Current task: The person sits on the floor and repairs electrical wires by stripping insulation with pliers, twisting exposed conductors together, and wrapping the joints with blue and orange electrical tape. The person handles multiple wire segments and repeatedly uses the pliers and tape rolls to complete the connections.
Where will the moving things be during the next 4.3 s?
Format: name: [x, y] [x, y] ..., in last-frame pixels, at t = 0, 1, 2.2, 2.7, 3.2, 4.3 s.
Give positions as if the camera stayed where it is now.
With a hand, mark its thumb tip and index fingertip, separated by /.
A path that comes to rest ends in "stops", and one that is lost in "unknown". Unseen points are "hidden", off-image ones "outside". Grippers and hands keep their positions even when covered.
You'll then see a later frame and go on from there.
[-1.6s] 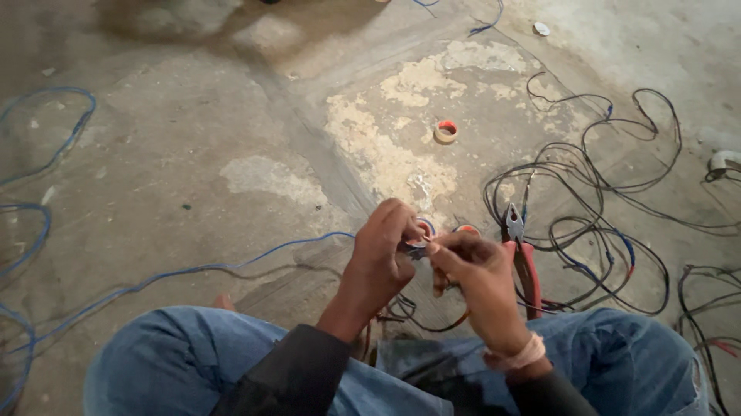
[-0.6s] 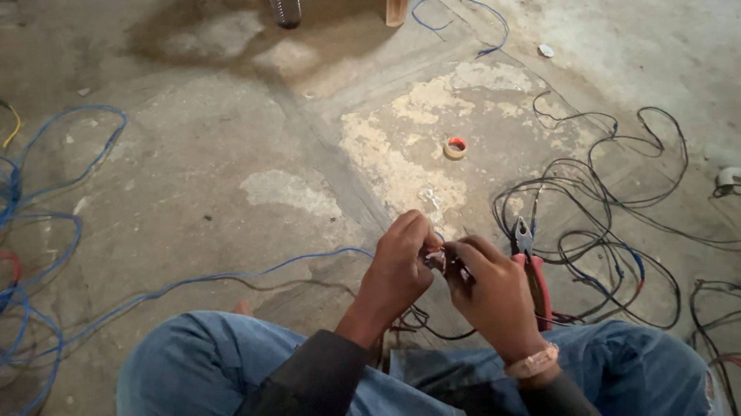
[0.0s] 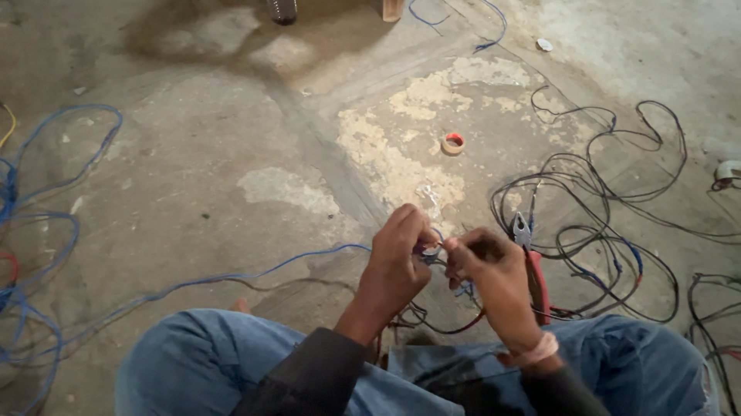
long blue wire: [229, 276] [231, 277] [224, 291] [224, 302] [231, 262] [234, 263]
black wire with red section: [457, 330] [453, 330] [442, 325] [455, 324] stops
left hand: [413, 252]/[426, 239] [422, 249]/[425, 236] [429, 239]/[429, 237] [430, 229]/[437, 258] [426, 267]/[416, 260] [442, 256]/[440, 257]
right hand: [450, 247]/[458, 251] [454, 257]/[453, 239] [453, 248]/[448, 238] [455, 245]/[454, 242] [458, 263]/[445, 253] [453, 253]/[448, 251]

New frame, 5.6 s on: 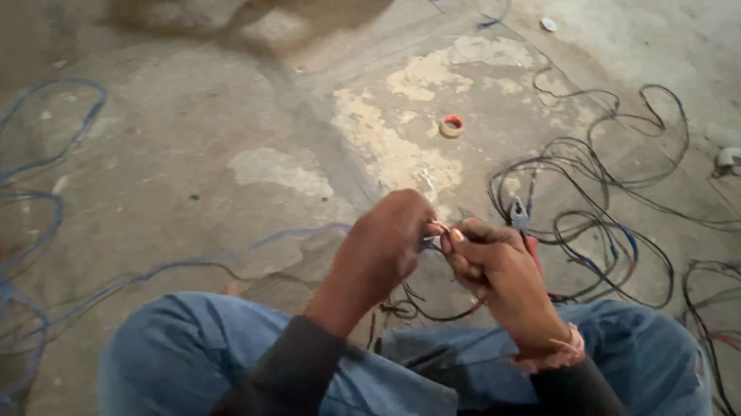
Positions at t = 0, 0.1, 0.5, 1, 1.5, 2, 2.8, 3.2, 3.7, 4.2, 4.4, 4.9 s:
long blue wire: [226, 259] [223, 269] [222, 277] [227, 265] [224, 272] [217, 289] [216, 259] [225, 265] [228, 228] [229, 240] stops
black wire with red section: [452, 318] [459, 312] [449, 303] [443, 306] [459, 302] [455, 297] [449, 317] [452, 305] [453, 320] [446, 300] [454, 259] [474, 223]
left hand: [427, 228]/[421, 222] [436, 234]/[420, 228] [420, 219]/[429, 248] [432, 257]/[445, 235] [439, 232]/[440, 241] [445, 240]/[445, 270] [433, 244]/[429, 243] [430, 249]/[416, 284] [411, 247]/[410, 255] [431, 233]/[429, 237] [422, 236]/[420, 222] [393, 218]/[384, 220]
right hand: [456, 238]/[442, 248] [456, 233]/[447, 237] [459, 244]/[445, 223] [469, 222]/[477, 245] [451, 233]/[452, 230] [451, 241]/[459, 236] [436, 237]/[429, 243] [436, 253]/[443, 249] [428, 246]/[419, 259] [453, 221]/[459, 242] [477, 213]/[463, 241] [473, 230]/[478, 228]

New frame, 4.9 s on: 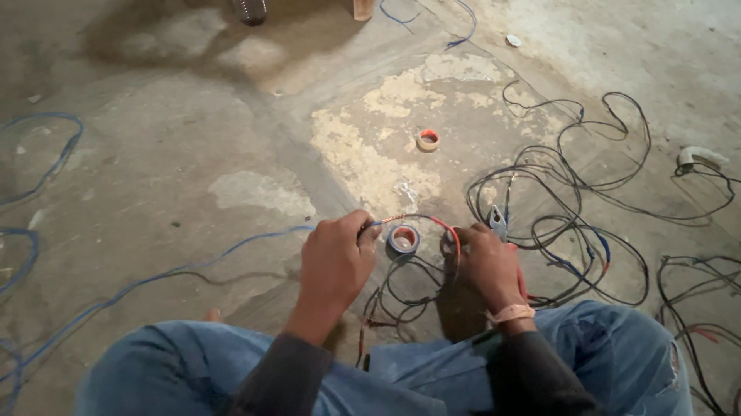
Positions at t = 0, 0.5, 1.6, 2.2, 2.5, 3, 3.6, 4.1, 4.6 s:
long blue wire: [213, 259] [199, 290] [203, 282] [197, 274] [189, 256] [193, 264] [186, 264] [194, 261] [197, 256]
black wire with red section: [452, 233] [441, 210] [465, 220] [449, 236] [427, 311] [420, 235] [415, 321] [436, 236] [416, 313]
blue tape roll: [452, 239] [471, 213] [414, 236] [398, 250] [429, 233] [407, 258] [407, 259] [405, 259] [424, 263]
left hand: [373, 232]/[365, 234] [369, 224]/[370, 225] [392, 234]/[383, 218] [373, 232]/[373, 232] [386, 276]/[396, 255] [381, 238]/[375, 239] [381, 255]/[386, 242] [383, 237]/[375, 239] [384, 248]/[386, 242]
right hand: [454, 240]/[459, 238] [441, 229]/[459, 230] [421, 244]/[411, 254] [408, 261]/[400, 262] [446, 255]/[432, 226] [415, 251]/[437, 243] [396, 267]/[409, 253] [399, 255]/[398, 251] [401, 273]/[412, 262]

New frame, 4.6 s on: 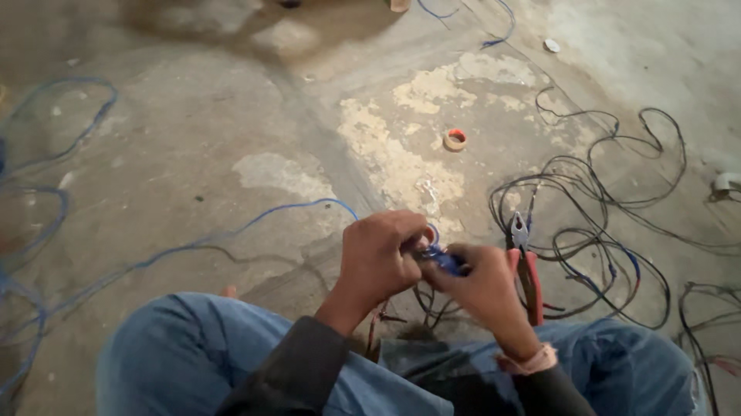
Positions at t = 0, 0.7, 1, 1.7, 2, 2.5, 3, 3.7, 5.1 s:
long blue wire: [232, 232] [228, 229] [232, 235] [225, 244] [224, 225] [227, 223] [226, 231] [228, 238] [234, 266]
black wire with red section: [440, 312] [440, 309] [447, 307] [469, 233] [454, 235] [443, 300] [464, 234] [449, 289] [450, 297]
blue tape roll: [447, 263] [455, 225] [450, 259] [444, 259] [440, 256] [445, 261] [440, 254] [429, 260] [429, 270]
left hand: [414, 244]/[416, 238] [427, 268]/[429, 247] [429, 253]/[422, 245] [430, 247]/[426, 242] [416, 237]/[413, 232] [425, 250]/[425, 240] [412, 235]/[405, 238] [415, 236]/[415, 237] [438, 243]/[428, 238]
right hand: [424, 271]/[435, 262] [458, 278]/[454, 231] [445, 259]/[455, 247] [443, 251]/[445, 255] [457, 250]/[444, 255] [435, 276]/[439, 254] [449, 251]/[437, 256] [460, 254]/[451, 244] [452, 258]/[453, 243]

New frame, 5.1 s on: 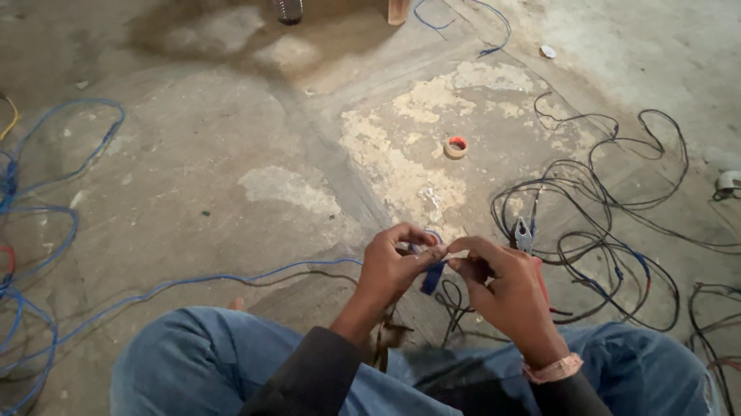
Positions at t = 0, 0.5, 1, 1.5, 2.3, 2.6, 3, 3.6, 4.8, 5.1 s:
long blue wire: [239, 278] [236, 300] [235, 301] [240, 277] [243, 293] stops
black wire with red section: [454, 303] [456, 314] [448, 311] [456, 316] [456, 318] [453, 312] [449, 310] [450, 326] [432, 312] [440, 304]
blue tape roll: [433, 276] [438, 243] [417, 242] [442, 291] [423, 228] [435, 265] [445, 261] [435, 224] [422, 221] [417, 232]
left hand: [441, 249]/[431, 244] [457, 259]/[452, 270] [441, 236]/[429, 264] [444, 252]/[430, 274] [444, 224]/[418, 239] [436, 238]/[432, 259] [415, 221]/[445, 257] [453, 214]/[448, 250] [443, 224]/[431, 256] [433, 217]/[427, 258]
right hand: [454, 263]/[455, 249] [461, 258]/[455, 245] [454, 270]/[457, 263] [455, 269]/[457, 259] [451, 261]/[451, 259] [461, 261]/[459, 256] [461, 259]/[446, 234] [458, 251]/[454, 260] [456, 253]/[452, 273] [456, 258]/[457, 264]

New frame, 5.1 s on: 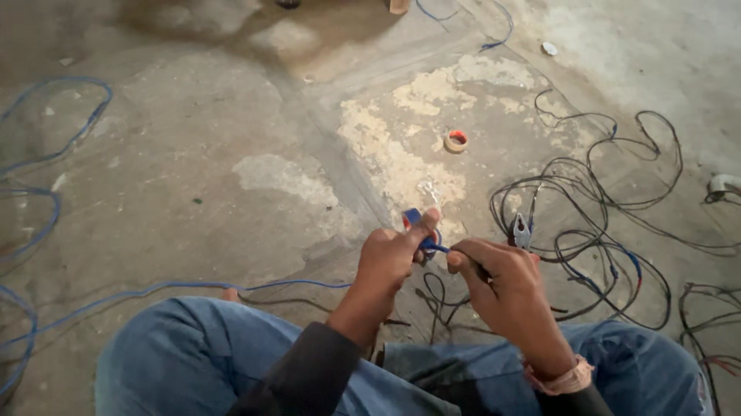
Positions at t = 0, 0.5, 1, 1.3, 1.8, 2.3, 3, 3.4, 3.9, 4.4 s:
long blue wire: [232, 287] [222, 285] [227, 280] [227, 271] [228, 288] [228, 270] [229, 286] [216, 271] [238, 285] [227, 231]
black wire with red section: [440, 300] [434, 308] [442, 307] [456, 308] [441, 306] [440, 311] [440, 305] [434, 298] [450, 304] [491, 268]
blue tape roll: [417, 226] [454, 254] [432, 216] [440, 294] [457, 228] [437, 274] [426, 230] [446, 255] [461, 261] [413, 291]
left hand: [434, 212]/[426, 253] [443, 214]/[452, 244] [450, 209]/[444, 246] [438, 244]/[430, 251] [478, 268]/[458, 221] [437, 234]/[432, 227] [436, 229]/[423, 224] [432, 213]/[439, 253] [446, 245]/[447, 259] [413, 211]/[386, 238]
right hand: [458, 254]/[458, 260] [484, 250]/[466, 244] [459, 253]/[461, 261] [462, 264]/[453, 260] [468, 250]/[464, 242] [464, 255]/[459, 255] [458, 254]/[453, 250] [477, 238]/[461, 228] [471, 257]/[468, 237] [422, 265]/[397, 261]

